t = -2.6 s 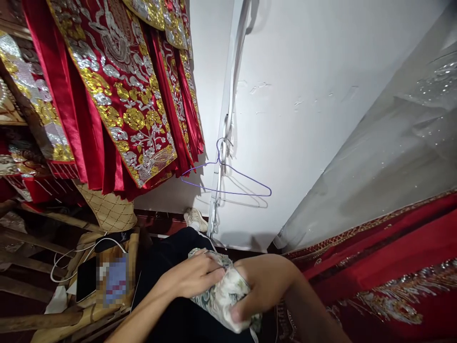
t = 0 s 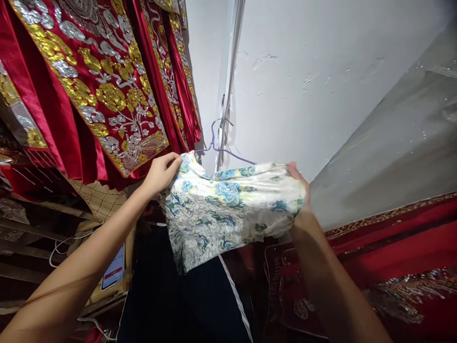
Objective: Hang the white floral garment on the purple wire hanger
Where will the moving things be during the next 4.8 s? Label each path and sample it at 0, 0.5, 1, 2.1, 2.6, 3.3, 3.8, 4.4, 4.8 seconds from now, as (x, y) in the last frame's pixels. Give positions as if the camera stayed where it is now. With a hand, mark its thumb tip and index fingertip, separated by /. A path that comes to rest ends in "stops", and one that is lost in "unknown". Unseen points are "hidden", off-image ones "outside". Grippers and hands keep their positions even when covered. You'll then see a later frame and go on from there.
white floral garment: (221, 205) (202, 204) (195, 200) (201, 234) (151, 237) (199, 204) (206, 206) (198, 205) (198, 206)
purple wire hanger: (220, 162) (214, 166) (208, 163) (195, 184) (202, 177) (210, 168) (214, 170) (220, 168) (220, 168)
left hand: (181, 159)/(183, 164) (171, 173)/(168, 179) (163, 176)/(164, 181) (203, 179)/(205, 184) unknown
right hand: (282, 167)/(262, 176) (271, 187)/(257, 188) (246, 177)/(243, 178) (233, 247)/(220, 221) (216, 220)/(221, 190) (243, 204)/(241, 185) (258, 215)/(260, 213) (216, 231)/(218, 242) (224, 231)/(226, 243)

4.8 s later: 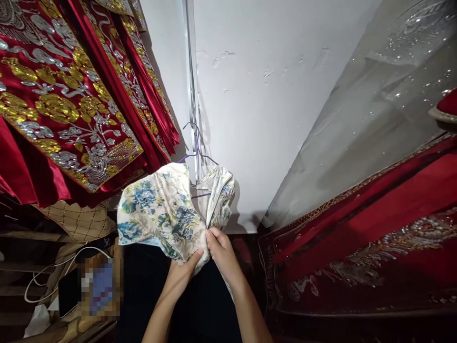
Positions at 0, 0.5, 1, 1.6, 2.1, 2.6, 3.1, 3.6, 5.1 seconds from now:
white floral garment: (179, 212) (173, 205) (176, 211) (182, 218) (181, 207) (196, 219) (191, 241) (178, 267) (187, 224)
left hand: (198, 250)/(193, 240) (182, 250)/(176, 235) (198, 258)/(199, 265) (187, 185)/(192, 181) (128, 202)/(131, 207) (175, 233)/(174, 238) (190, 227)/(196, 228) (175, 243)/(181, 260) (155, 177)/(165, 169)
right hand: (205, 234)/(210, 245) (187, 242)/(187, 253) (198, 190)/(199, 196) (190, 183)/(188, 194) (189, 229)/(187, 240) (218, 224)/(220, 233) (196, 226)/(187, 228) unknown

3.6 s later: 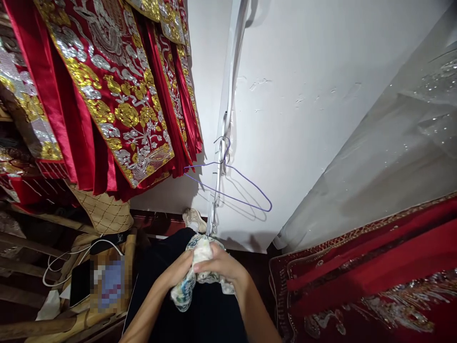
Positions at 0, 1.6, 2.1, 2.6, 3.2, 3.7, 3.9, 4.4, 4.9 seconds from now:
white floral garment: (199, 270) (214, 228) (226, 222) (220, 217) (234, 228) (182, 252) (194, 234) (207, 204) (220, 213)
purple wire hanger: (225, 183) (240, 180) (228, 174) (229, 174) (248, 187) (193, 226) (190, 197) (217, 160) (226, 180)
left hand: (197, 246)/(201, 264) (189, 179)/(197, 173) (192, 168)/(193, 160) (190, 169)/(186, 177) (224, 196)/(227, 183) (165, 221)/(162, 233) (161, 191)/(160, 190) (195, 204)/(200, 194) (218, 231)/(218, 241)

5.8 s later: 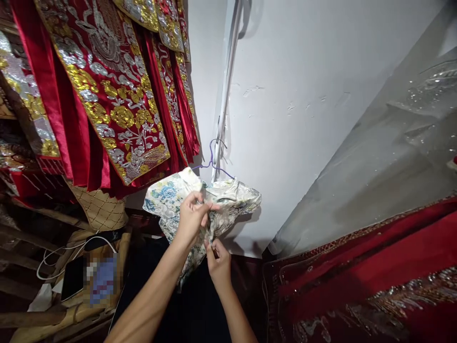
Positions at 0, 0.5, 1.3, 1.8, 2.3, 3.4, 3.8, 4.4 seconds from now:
white floral garment: (200, 208) (201, 215) (200, 209) (198, 200) (216, 219) (195, 251) (204, 250) (191, 235)
left hand: (215, 202)/(202, 202) (212, 191)/(204, 192) (205, 202)/(193, 206) (203, 215)/(197, 213) (200, 185)/(188, 167) (221, 287)/(233, 275) unknown
right hand: (207, 245)/(213, 257) (221, 223)/(220, 217) (210, 192)/(207, 188) (237, 172)/(234, 177) (288, 232)/(288, 235) (212, 222)/(205, 226) (214, 229)/(213, 229) (229, 209)/(227, 211)

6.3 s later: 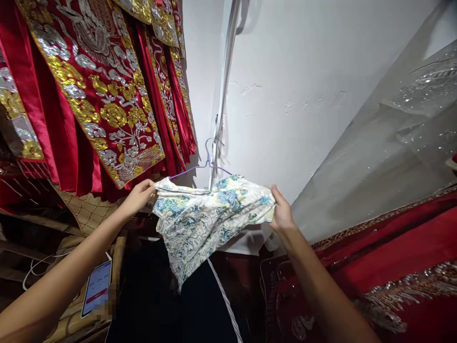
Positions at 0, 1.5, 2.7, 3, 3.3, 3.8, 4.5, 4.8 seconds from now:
white floral garment: (206, 214) (192, 205) (189, 223) (195, 212) (203, 214) (199, 217) (195, 214) (203, 247)
purple wire hanger: (207, 177) (223, 166) (212, 183) stops
right hand: (273, 183)/(258, 190) (237, 203)/(245, 177) (210, 243)/(212, 259) (196, 253)/(198, 269) (221, 214)/(221, 224) (225, 187)/(221, 198) (197, 242)/(197, 255) (204, 273)/(207, 289)

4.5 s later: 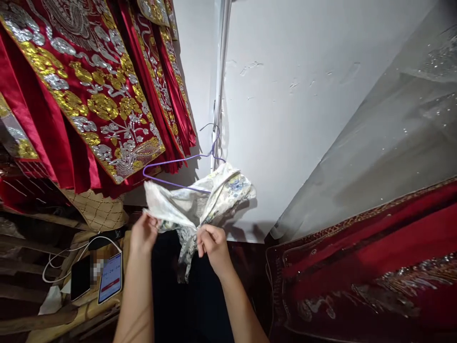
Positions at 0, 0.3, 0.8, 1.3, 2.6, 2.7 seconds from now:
white floral garment: (196, 205) (206, 237) (207, 259) (200, 244) (198, 225) (202, 223)
purple wire hanger: (196, 172) (196, 172) (196, 172) (196, 172) (230, 179) (232, 176)
left hand: (152, 207)/(150, 215) (168, 220)/(170, 221) (199, 235)/(205, 220) (181, 247)/(166, 252) (181, 180)/(193, 170) (181, 179)/(191, 172)
right hand: (200, 232)/(200, 245) (208, 262)/(211, 276) (216, 228)/(207, 220) (228, 210)/(220, 201) (237, 214)/(225, 204) (245, 210)/(242, 190)

